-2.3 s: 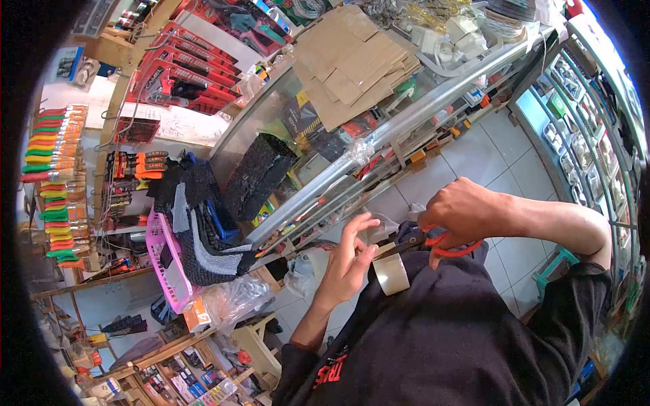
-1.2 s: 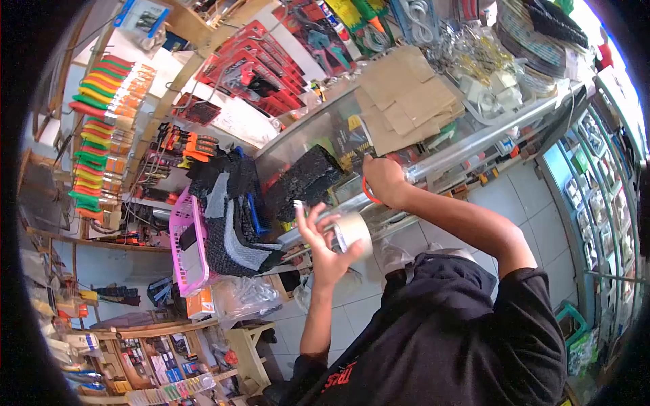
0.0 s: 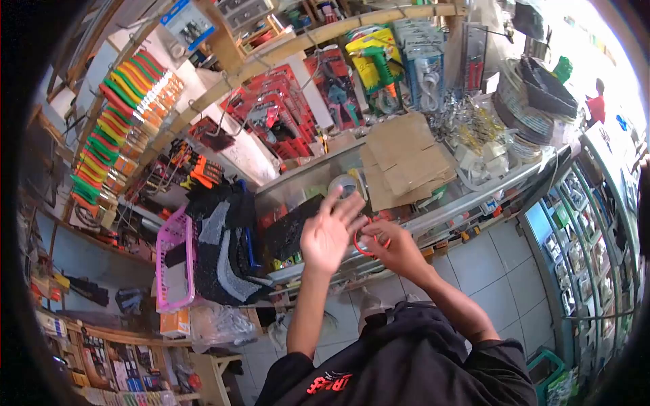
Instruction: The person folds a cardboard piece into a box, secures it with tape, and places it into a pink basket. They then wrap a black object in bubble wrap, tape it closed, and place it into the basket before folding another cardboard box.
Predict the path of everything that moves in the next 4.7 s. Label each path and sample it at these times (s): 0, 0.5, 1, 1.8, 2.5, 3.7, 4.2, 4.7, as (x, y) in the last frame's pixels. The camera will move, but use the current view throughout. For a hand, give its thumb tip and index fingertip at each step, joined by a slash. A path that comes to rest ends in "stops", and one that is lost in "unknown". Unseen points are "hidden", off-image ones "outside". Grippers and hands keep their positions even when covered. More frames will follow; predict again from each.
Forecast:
left hand: (318, 217)/(341, 188) (319, 294)/(356, 257) (325, 304)/(335, 263) (291, 240)/(280, 222) (290, 241)/(286, 231) (297, 241)/(289, 227) (299, 245)/(295, 234) (298, 244)/(294, 234)
right hand: (364, 244)/(367, 234) (367, 268)/(371, 241) (342, 266)/(346, 252) (325, 257)/(326, 249) (310, 237)/(314, 225) (316, 230)/(302, 227) (318, 231)/(300, 226) (305, 241)/(300, 226)

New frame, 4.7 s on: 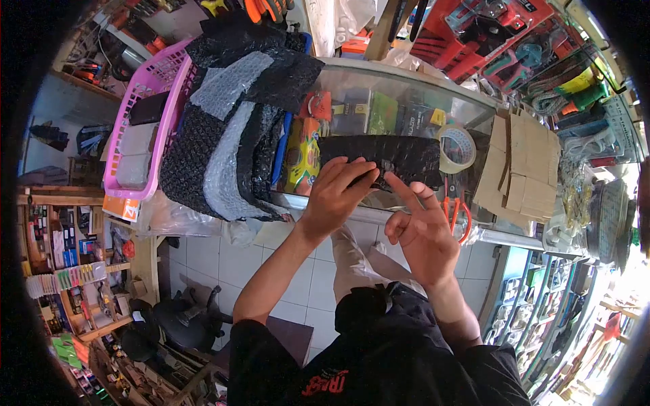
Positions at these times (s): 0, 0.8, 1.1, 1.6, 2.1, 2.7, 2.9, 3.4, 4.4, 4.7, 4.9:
black bubble-wrapped package: (380, 160) (382, 161) (383, 161) (381, 162) (385, 163) (404, 164) (403, 177) (381, 274) (138, 75) (145, 83) (148, 84)
left hand: (369, 188)/(376, 173) (376, 188)/(389, 157) (374, 188)/(386, 164) (366, 190)/(386, 168) (370, 192)/(387, 179) (384, 194)/(405, 139) (399, 202)/(405, 132) (381, 303)/(371, 258) (160, 183)/(142, 166) (165, 184)/(142, 164) (165, 186)/(141, 163)
right hand: (425, 227)/(411, 182) (417, 202)/(404, 186) (419, 201)/(404, 188) (430, 233)/(413, 217) (443, 255)/(434, 246) (438, 292)/(432, 282) (436, 301)/(430, 292) (388, 315)/(414, 270) (152, 85)/(141, 64) (158, 93)/(145, 78) (158, 95)/(147, 85)

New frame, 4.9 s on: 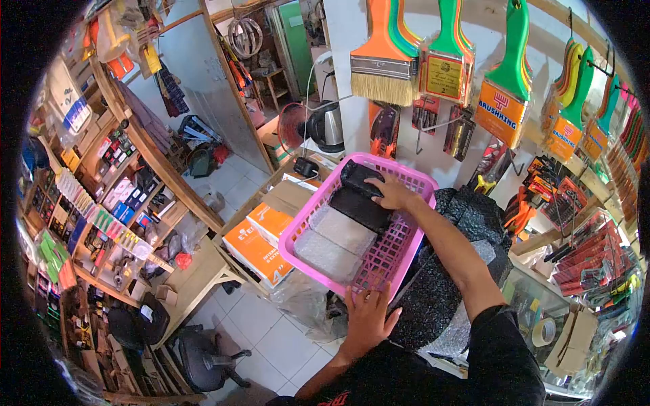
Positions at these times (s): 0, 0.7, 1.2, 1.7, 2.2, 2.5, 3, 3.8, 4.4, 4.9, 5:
black bubble-wrapped package: (366, 182) (371, 187) (375, 191) stops
small folding cardboard box: (577, 343) (577, 343) (577, 343) (577, 343) (577, 343) (577, 343) (573, 349) (581, 360) (576, 373) outside outside
left hand: (401, 311)/(388, 280) (399, 311)/(387, 282) (401, 311)/(389, 281) (433, 344)/(440, 314) (440, 335)/(446, 305) (446, 338)/(450, 304) (499, 385)/(510, 366) outside/(532, 394) (538, 395)/(543, 367) outside/(512, 390) outside/(513, 387)
right hand: (373, 201)/(365, 181) (349, 193)/(353, 183) (374, 222)/(371, 197) (489, 293)/(490, 292) (505, 336)/(506, 325) (540, 367)/(541, 362) (569, 365)/(560, 370) (580, 376)/(576, 379) (573, 400)/(569, 402) outside/(543, 405) outside/(538, 405)

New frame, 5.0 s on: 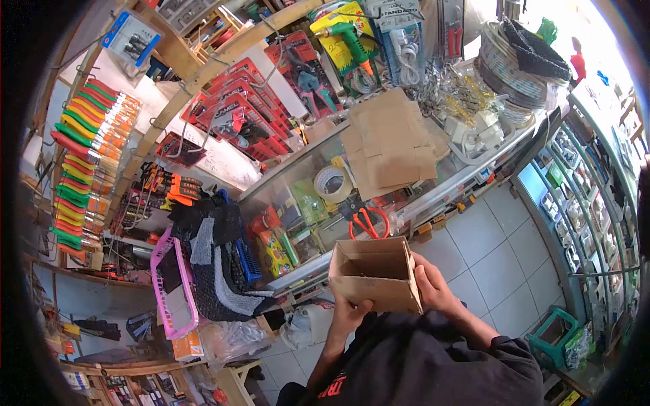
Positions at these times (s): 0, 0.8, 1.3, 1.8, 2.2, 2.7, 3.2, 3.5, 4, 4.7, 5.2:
small folding cardboard box: (375, 275) (378, 283) (379, 290) (378, 307) (376, 316) (365, 303) (376, 297) (376, 296) (378, 299) (378, 301) (385, 299)
left hand: (368, 301)/(338, 266) (379, 308)/(343, 273) (381, 312)/(360, 291) (377, 328)/(373, 297) (373, 337)/(349, 315) (369, 329)/(354, 287) (374, 318)/(369, 278) (374, 304)/(374, 280) (370, 305)/(354, 271) (375, 315)/(372, 285) (385, 327)/(391, 310)
right hand: (416, 266)/(402, 246) (398, 312)/(397, 301) (396, 307)/(388, 296) (402, 336)/(394, 320) (413, 349)/(403, 331) (391, 317)/(381, 302) (382, 296)/(385, 265) (387, 305)/(382, 279) (400, 282)/(394, 261) (394, 291)/(385, 277) (397, 300)/(384, 286)

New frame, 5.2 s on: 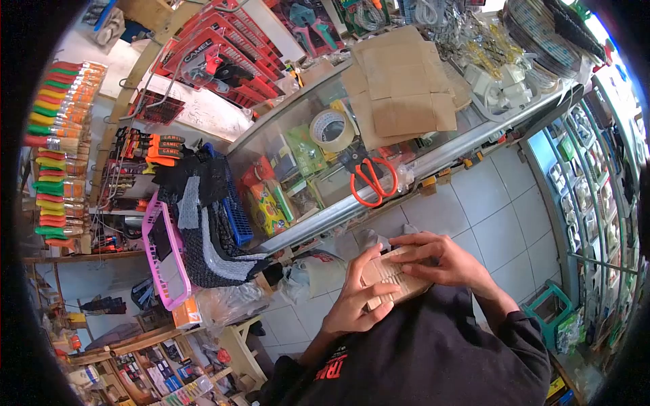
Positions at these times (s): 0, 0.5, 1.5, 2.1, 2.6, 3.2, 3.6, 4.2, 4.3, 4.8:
roll of clear packing tape: (332, 130) (332, 130) (332, 130) (332, 130) (332, 130) (332, 130) (332, 130) (328, 127) (319, 129) (356, 267)
small folding cardboard box: (394, 276) (394, 277) (373, 288) (369, 279) (359, 275) (280, 218) (263, 181) stops
left hand: (391, 304)/(399, 286) (392, 309)/(398, 296) (374, 315)/(354, 281) (367, 305)/(351, 271) (356, 303)/(341, 273) (282, 252)/(259, 230) (270, 198)/(250, 187) (281, 255)/(260, 247) (294, 262)/(278, 253) (297, 285)/(316, 232)
right hand: (407, 274)/(391, 256) (403, 274)/(389, 250) (379, 283)/(359, 266) (398, 296)/(383, 253) (391, 295)/(377, 255) (377, 248)/(363, 212) (379, 216)/(371, 194) (340, 143)/(335, 138) (342, 146)/(332, 142) (397, 265)/(378, 271)

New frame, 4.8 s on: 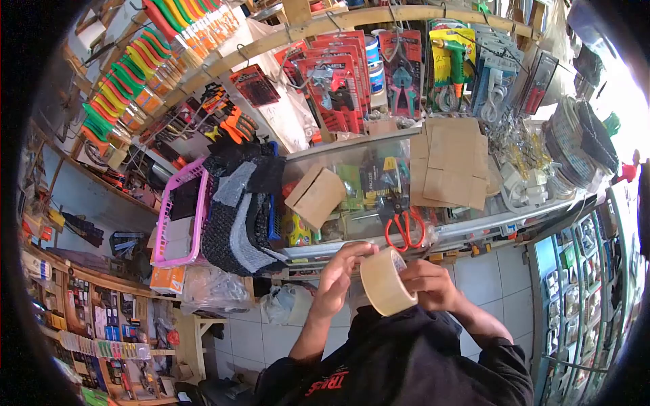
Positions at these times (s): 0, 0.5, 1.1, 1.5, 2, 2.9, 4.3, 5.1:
roll of clear packing tape: (388, 281) (404, 261) (370, 225) (368, 232) (366, 226) (357, 219) (345, 222) (345, 223)
orange-handled scissors: (402, 222) (402, 222) (402, 222) (402, 222) (402, 222) (398, 224) (415, 210) (394, 209)
left hand: (344, 276)/(368, 244) (381, 274)/(389, 253) (364, 217)/(361, 212) (360, 216)/(361, 218) (357, 207)/(355, 207) (347, 205)/(346, 203) (331, 192)/(356, 203) (329, 198)/(359, 206)
right hand: (414, 294)/(402, 291) (417, 291)/(398, 271) (373, 243)/(381, 241) (370, 250)/(378, 245) (369, 244)/(377, 242) (393, 226)/(398, 213) (405, 227)/(391, 203) (380, 227)/(370, 206)

